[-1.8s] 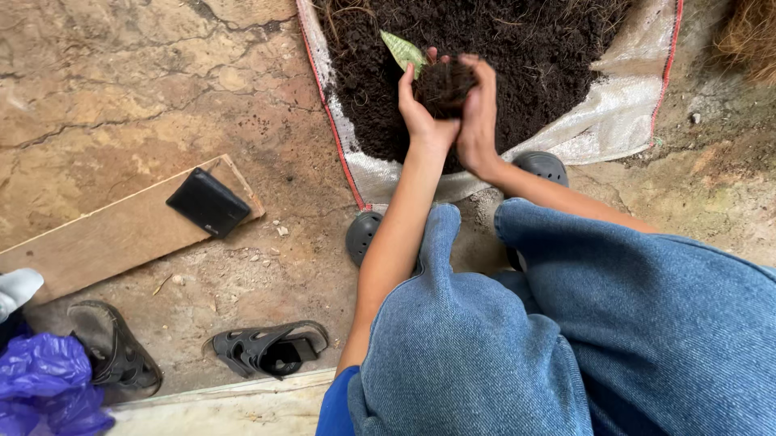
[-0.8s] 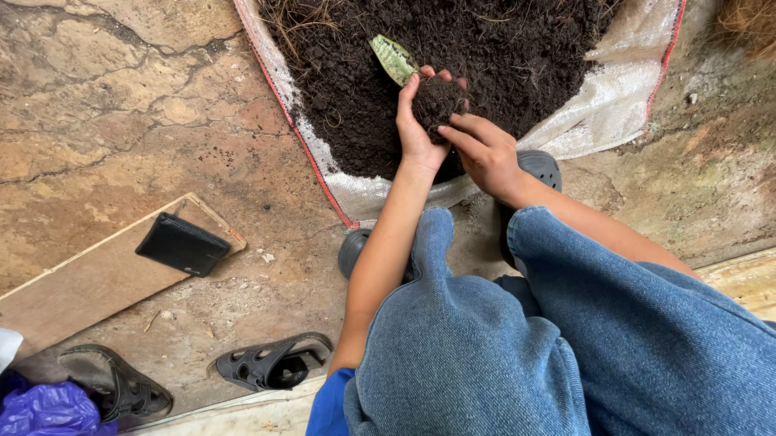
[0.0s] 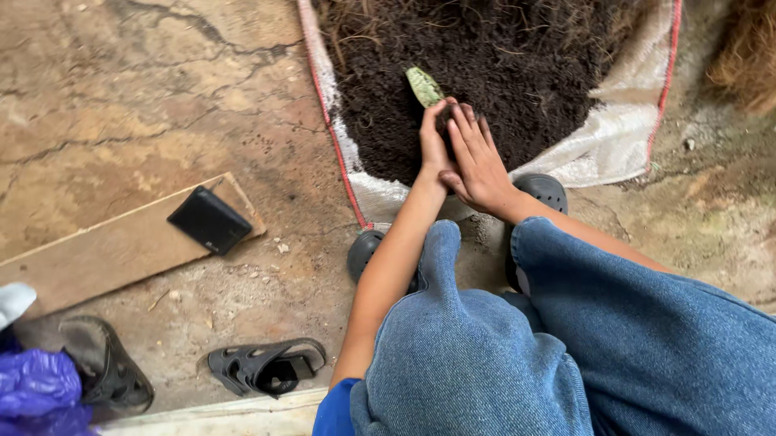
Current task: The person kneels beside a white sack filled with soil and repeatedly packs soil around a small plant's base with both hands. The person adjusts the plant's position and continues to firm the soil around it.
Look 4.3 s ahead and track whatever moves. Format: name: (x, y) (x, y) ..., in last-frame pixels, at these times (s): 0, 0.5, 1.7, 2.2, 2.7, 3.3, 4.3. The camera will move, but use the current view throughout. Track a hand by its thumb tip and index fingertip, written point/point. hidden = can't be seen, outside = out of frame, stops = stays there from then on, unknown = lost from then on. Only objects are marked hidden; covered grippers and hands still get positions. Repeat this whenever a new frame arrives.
small snake plant with soil ball: (439, 108) (446, 132) (429, 163) (455, 104) (438, 108) (430, 104) (423, 127)
left hand: (440, 104)/(450, 105) (438, 116)/(452, 120) (421, 153)/(440, 155) (442, 99)/(467, 93) (425, 106)/(450, 99) (415, 115)/(444, 108) (411, 115)/(430, 113)
right hand: (441, 171)/(454, 120) (487, 94)/(482, 74) (466, 132)/(457, 113) (495, 85)/(486, 83) (463, 149)/(452, 114) (438, 137)/(431, 107) (467, 140)/(467, 111)

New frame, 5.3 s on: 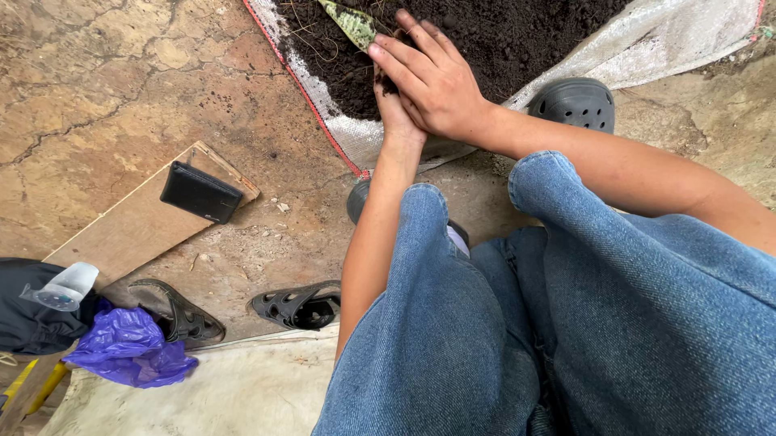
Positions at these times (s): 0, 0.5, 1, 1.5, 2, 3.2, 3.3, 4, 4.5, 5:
small snake plant with soil ball: (378, 48) (376, 44) (385, 34) (391, 28) (400, 81) (400, 90) stops
left hand: (379, 57)/(402, 35) (374, 53)/(394, 31) (407, 66)/(426, 53) (410, 71)/(421, 56) (392, 65)/(415, 58) (502, 53)/outside (482, 3)/outside (443, 76)/(470, 2) (451, 59)/outside (390, 45)/outside
right hand: (393, 90)/(374, 49) (385, 59)/(368, 22) (321, 47)/(303, 36) (340, 63)/(347, 56) outside (486, 3)/outside outside (404, 152)/(408, 36) (405, 192)/(402, 61) (377, 94)/(376, 15)

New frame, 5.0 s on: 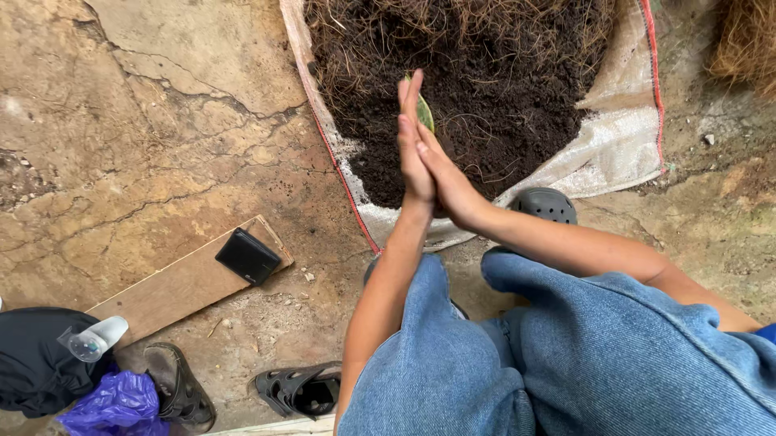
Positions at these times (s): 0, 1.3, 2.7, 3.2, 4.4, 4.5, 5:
small snake plant with soil ball: (429, 131) (429, 131) (429, 131) (429, 131) (434, 145) stops
left hand: (413, 125)/(419, 78) (460, 137)/(394, 101) (266, 414)/(118, 356) (280, 367)/(156, 321) (431, 148)/(418, 133) (431, 150)/(424, 137) (452, 151)/(424, 137)
right hand: (401, 166)/(405, 123) (459, 143)/(457, 135) (483, 137)/(475, 135) (477, 140)/(471, 137) (455, 187)/(448, 166) (457, 185)/(449, 168) (465, 181)/(459, 162)

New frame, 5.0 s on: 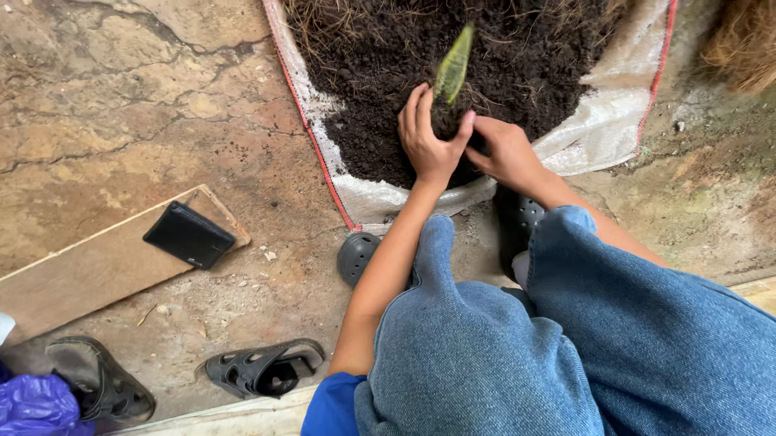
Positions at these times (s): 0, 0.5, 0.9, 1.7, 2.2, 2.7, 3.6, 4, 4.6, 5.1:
small snake plant with soil ball: (446, 104) (457, 108) (415, 89) (412, 91) (435, 89) (446, 86) (460, 78) (425, 99) (426, 97) (437, 96)
left hand: (468, 113)/(434, 91) (462, 110)/(441, 92) (436, 85)/(436, 78) (400, 80)/(423, 78) (429, 85)/(454, 78) (441, 83)/(459, 76) (439, 86)/(445, 72) (399, 91)/(426, 89) (409, 92)/(427, 85) (415, 93)/(443, 83)
right hand: (472, 148)/(469, 125) (483, 108)/(484, 89) (510, 113)/(511, 97) (460, 104)/(463, 95) (444, 121)/(442, 110) (462, 106)/(446, 72) (489, 94)/(476, 72) (461, 142)/(480, 95) (470, 87)/(467, 76) (456, 102)/(466, 60)

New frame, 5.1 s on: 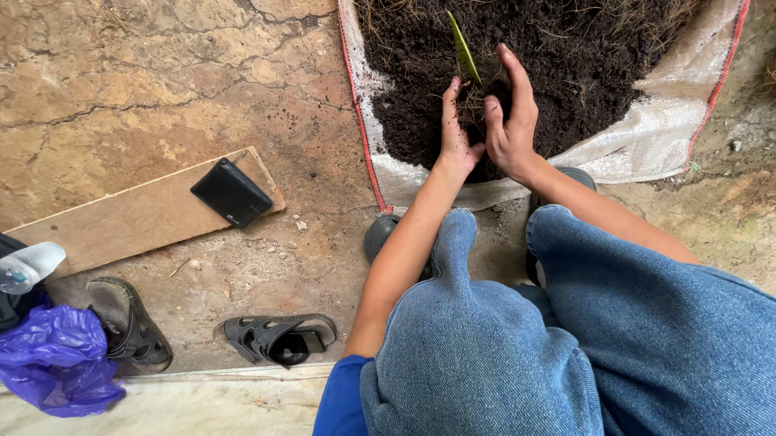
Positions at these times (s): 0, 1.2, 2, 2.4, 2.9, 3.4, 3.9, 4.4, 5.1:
small snake plant with soil ball: (474, 88) (499, 83) (465, 94) (455, 91) (478, 88) (480, 85) (472, 89) (478, 95) (478, 97)
left hand: (453, 85)/(483, 80) (473, 77)/(500, 72) (451, 93)/(472, 86) (422, 84)/(461, 78) (461, 92)/(476, 84) (463, 86)/(486, 81) (458, 91)/(474, 83) (468, 93)/(484, 87) (488, 96)/(490, 97)
right hand: (493, 93)/(508, 52) (521, 96)/(514, 72) (485, 148)/(507, 103) (484, 115)/(486, 99) (512, 84)/(497, 77) (496, 102)/(495, 64) (476, 113)/(484, 81) (484, 104)/(483, 94) (494, 112)/(504, 56)

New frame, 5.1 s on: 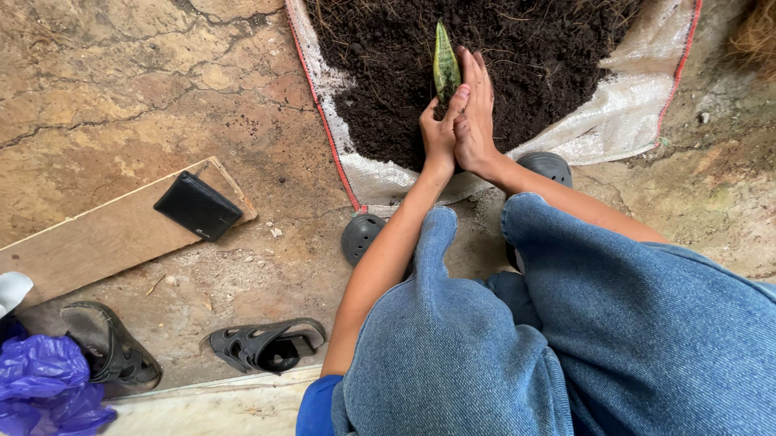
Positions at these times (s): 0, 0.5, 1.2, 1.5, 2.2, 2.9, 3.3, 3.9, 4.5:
small snake plant with soil ball: (447, 97) (440, 87) (480, 87) (480, 87) (431, 95) (448, 127) (472, 102) (484, 106) (489, 106)
left hand: (459, 95)/(462, 94) (441, 82)/(455, 85) (442, 109)/(428, 62) (430, 103)/(422, 75) (440, 94)/(432, 71) (428, 105)/(448, 128) (449, 118)/(443, 74) (449, 113)/(444, 89) (380, 174)/(348, 142)
right hand: (463, 115)/(469, 54) (486, 96)/(483, 66) (461, 101)/(457, 77) (465, 103)/(466, 90) (462, 142)/(451, 100) (442, 131)/(451, 83) (454, 113)/(448, 82) (456, 122)/(462, 114) (488, 112)/(466, 91)

